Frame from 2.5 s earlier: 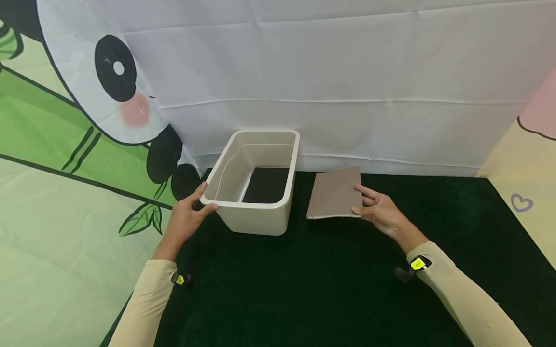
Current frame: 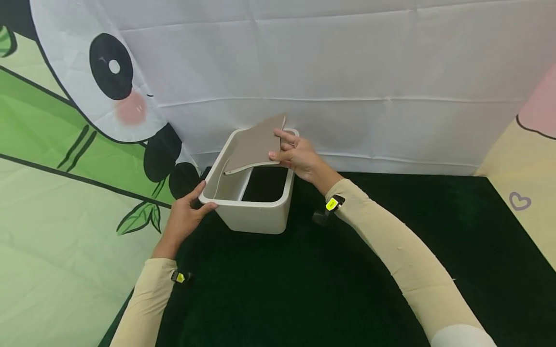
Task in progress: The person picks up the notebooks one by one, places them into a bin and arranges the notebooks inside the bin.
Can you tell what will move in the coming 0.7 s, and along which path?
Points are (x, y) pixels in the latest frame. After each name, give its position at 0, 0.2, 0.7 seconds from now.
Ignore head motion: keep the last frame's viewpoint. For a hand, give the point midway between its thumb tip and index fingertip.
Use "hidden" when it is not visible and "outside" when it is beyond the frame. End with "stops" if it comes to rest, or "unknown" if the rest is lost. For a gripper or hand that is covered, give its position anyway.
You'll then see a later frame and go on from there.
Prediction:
taupe softcover notebook: (255, 147) (251, 151) (251, 158)
right hand: (265, 143) (259, 146) (256, 152)

